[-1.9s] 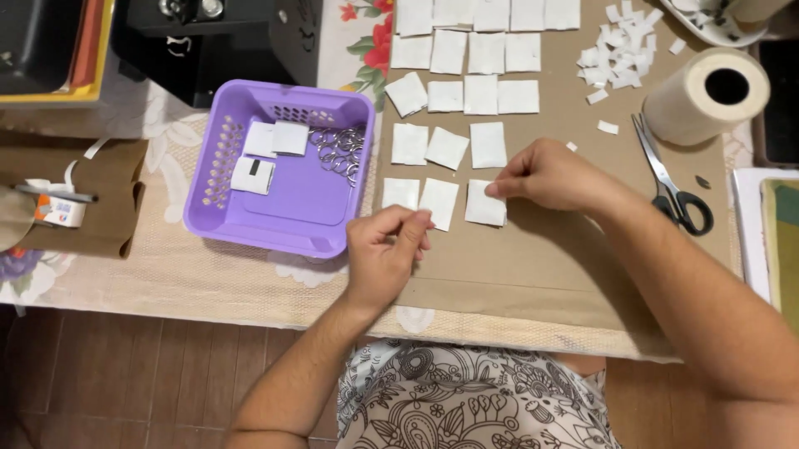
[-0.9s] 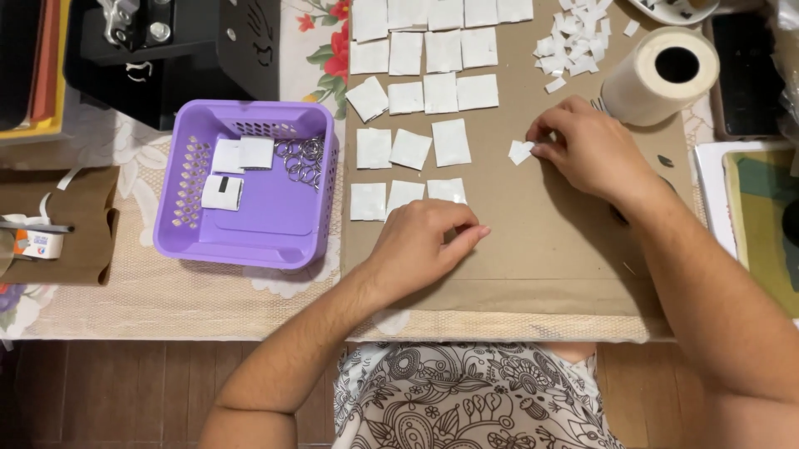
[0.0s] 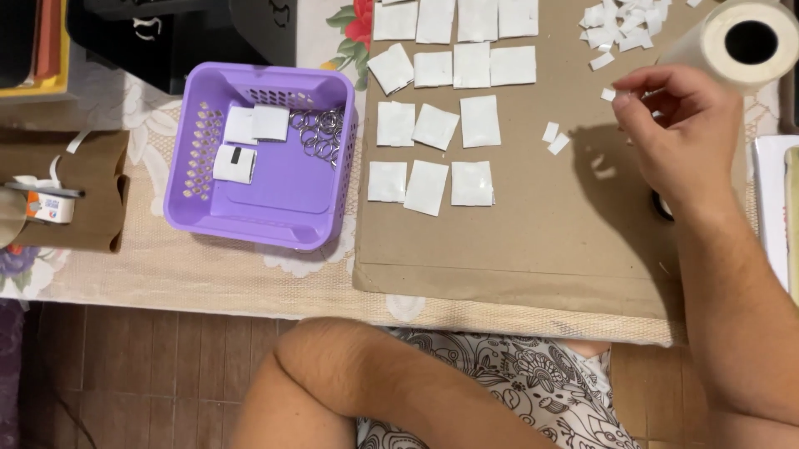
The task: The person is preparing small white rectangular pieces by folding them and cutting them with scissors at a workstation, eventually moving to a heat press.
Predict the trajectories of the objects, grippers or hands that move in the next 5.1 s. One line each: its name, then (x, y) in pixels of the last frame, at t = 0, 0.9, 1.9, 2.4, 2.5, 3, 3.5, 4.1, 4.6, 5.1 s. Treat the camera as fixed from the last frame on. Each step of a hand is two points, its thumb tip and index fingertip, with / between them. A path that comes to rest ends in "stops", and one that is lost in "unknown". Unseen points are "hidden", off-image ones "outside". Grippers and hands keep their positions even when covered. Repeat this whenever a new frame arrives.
small strip of tape: hidden (524, 171) (515, 189) (531, 165) (530, 167) (527, 173) (518, 187) (521, 183) (522, 197) outside
left hand: (558, 254)/(572, 244) (518, 166)/(516, 160) (518, 183)/(525, 178) (514, 180)/(517, 168) (514, 184)/(516, 171) (513, 186)/(514, 175) (510, 193)/(517, 188) (504, 184)/(510, 185) (512, 194)/(519, 198) (607, 65)/(605, 81)
right hand: (623, 95)/(620, 87) (526, 184)/(553, 141) (511, 204)/(508, 206) (524, 175)/(528, 174) (521, 177)/(526, 177) (523, 184)/(529, 187) (540, 175)/(524, 182) (569, 178)/(552, 177) (555, 190)/(535, 200) outside

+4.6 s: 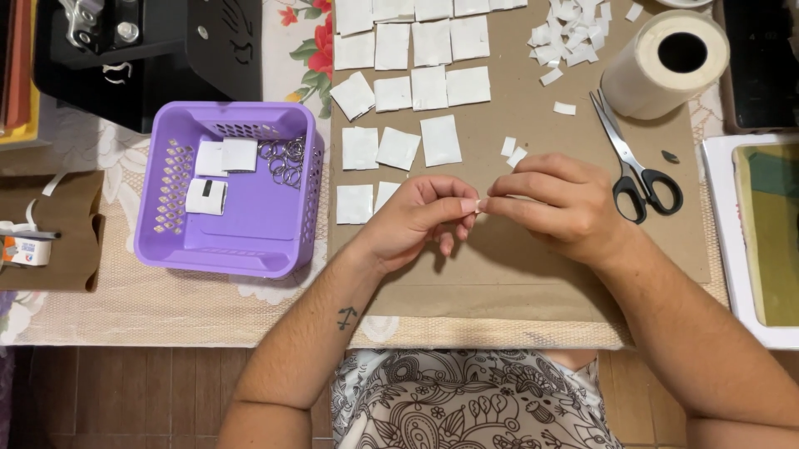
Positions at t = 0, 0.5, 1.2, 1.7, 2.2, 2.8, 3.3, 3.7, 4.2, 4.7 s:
small strip of tape: (481, 205) outside (793, 25) (772, 26) (752, 27) (514, 127) (523, 123) (515, 132) (503, 206) (497, 212)
small strip of tape: (564, 109) (564, 109) (564, 109) (569, 117) (551, 140) (520, 181) (505, 173) (499, 180) (502, 175) (495, 182)
left hand: (473, 202)/(481, 205) (552, 73)/(552, 88) (549, 118)/(557, 109) (549, 116)/(551, 111) (554, 112)/(558, 117) (516, 195)/(515, 205) (489, 178)/(493, 179) (488, 182)/(494, 179) (495, 193)/(502, 200) (489, 197)/(497, 208)
right hand: (508, 195)/(492, 206) (743, 66)/outside (738, 67)/outside (686, 85)/(748, 55) (695, 80)/(759, 51) (524, 189)/(529, 131) (511, 184)/(535, 125) (507, 185)/(526, 132) (504, 196)/(511, 172) (508, 195)/(506, 180)

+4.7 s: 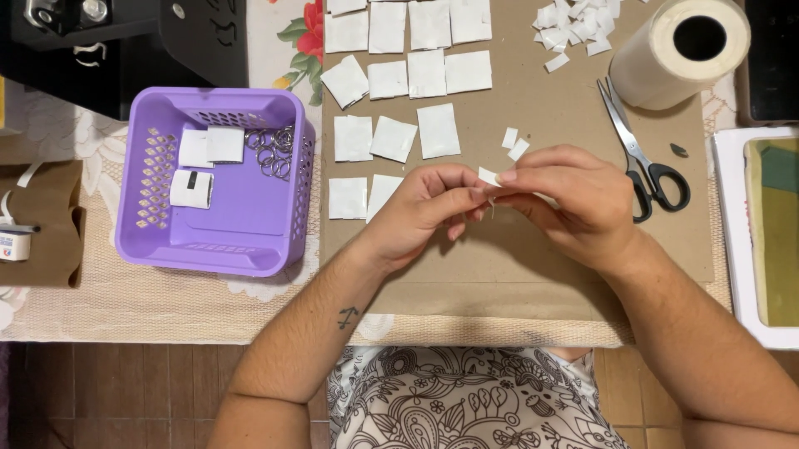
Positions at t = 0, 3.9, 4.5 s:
white rectangular piece with black tab: (191, 188) (205, 220) (241, 181)
small strip of tape: (489, 177) hidden (582, 90)
left hand: (483, 192)/(492, 203) (205, 232)/(194, 211) (245, 200)/(217, 182)
right hand: (503, 190)/(501, 175) (613, 114)/(615, 93) (565, 127)/(598, 100)

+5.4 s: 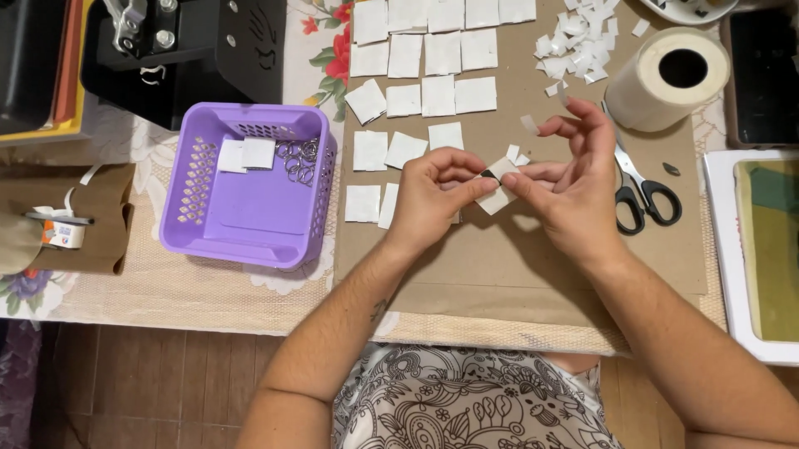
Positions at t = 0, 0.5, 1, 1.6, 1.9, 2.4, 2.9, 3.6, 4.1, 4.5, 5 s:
white rectangular piece with black tab: (497, 186) (496, 181) (500, 177) (489, 172) (476, 172) (474, 180) (478, 185) (478, 178) (480, 182) (475, 185) (470, 172)
small strip of tape: (561, 92) (558, 100) (562, 113) (567, 109) (567, 93) (512, 123) (508, 129) (555, 118) (537, 123) (532, 112) (528, 115)
small strip of tape: (529, 125) (530, 126) (536, 132) (539, 131) (524, 139) (494, 188) (495, 192) hidden hidden hidden hidden
left hand: (496, 184)/(483, 173) (484, 178)/(486, 170) (500, 181)/(491, 171) (498, 185)/(497, 161) (482, 174)/(480, 163) (482, 183)/(483, 168) (486, 190)/(491, 175) (484, 183)/(488, 162) (486, 189)/(493, 165) (488, 189)/(496, 168) (482, 181)/(465, 147)
right hand: (506, 177)/(565, 106) (503, 174)/(563, 110) (508, 176)/(566, 121) (508, 174)/(571, 121) (529, 155)/(569, 105) (501, 194)/(517, 132) (498, 195)/(514, 138) (502, 177)/(561, 126) (502, 185)/(546, 136) (504, 182)/(540, 122) (495, 176)/(535, 127)

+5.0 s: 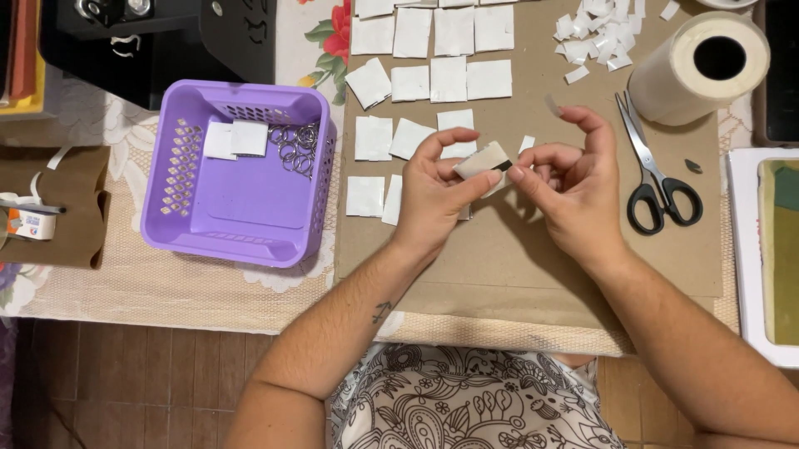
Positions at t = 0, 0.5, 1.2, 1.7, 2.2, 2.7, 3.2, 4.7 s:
white rectangular piece with black tab: (484, 166) (482, 181) (487, 205) (488, 204) (487, 190) (491, 193) (492, 194) (522, 138)
small strip of tape: (552, 105) (533, 161) (506, 201) (504, 200) hidden hidden hidden hidden
small strip of tape: (527, 143) (527, 143) (527, 143) (527, 143) (527, 143) (527, 143) (527, 143) (553, 170)
left hand: (497, 176)/(478, 137) (497, 191)/(494, 165) (492, 215)/(500, 189) (492, 217)/(501, 189) (505, 199)/(514, 168) (491, 199)/(491, 174) (495, 204)/(505, 165) (521, 140)/(524, 122)
right hand: (512, 171)/(559, 118) (532, 164)/(541, 156) (509, 209)/(513, 205) (508, 207)/(515, 202) (516, 178)/(539, 178) (512, 189)/(516, 183) (518, 191)/(512, 193) (558, 180)/(549, 165)

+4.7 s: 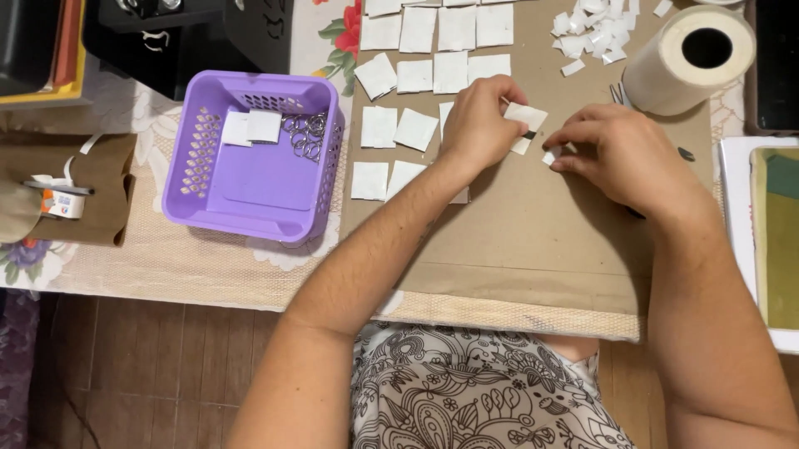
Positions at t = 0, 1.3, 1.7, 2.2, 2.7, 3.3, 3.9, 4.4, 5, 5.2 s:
small strip of tape: (551, 156) (509, 155) (504, 159) (501, 160) (506, 162) (507, 155) (485, 135) (495, 138) (497, 139) (507, 155)
left hand: (520, 128)/(523, 110) (500, 160)/(506, 162) (491, 154)/(492, 156) (489, 155)/(491, 157) (497, 155)/(493, 149) (503, 167)/(501, 161) (471, 140)/(475, 139) (480, 140)/(482, 145) (483, 142)/(485, 146) (496, 157)/(489, 159)
right hand: (556, 165)/(547, 151) (509, 167)/(519, 135) (517, 172)/(515, 165) (519, 174)/(514, 169) (514, 174)/(514, 170) (516, 164)/(515, 163) (595, 94)/(610, 59) (613, 78)/(656, 39) (618, 61)/(626, 77) (564, 106)/(557, 108)

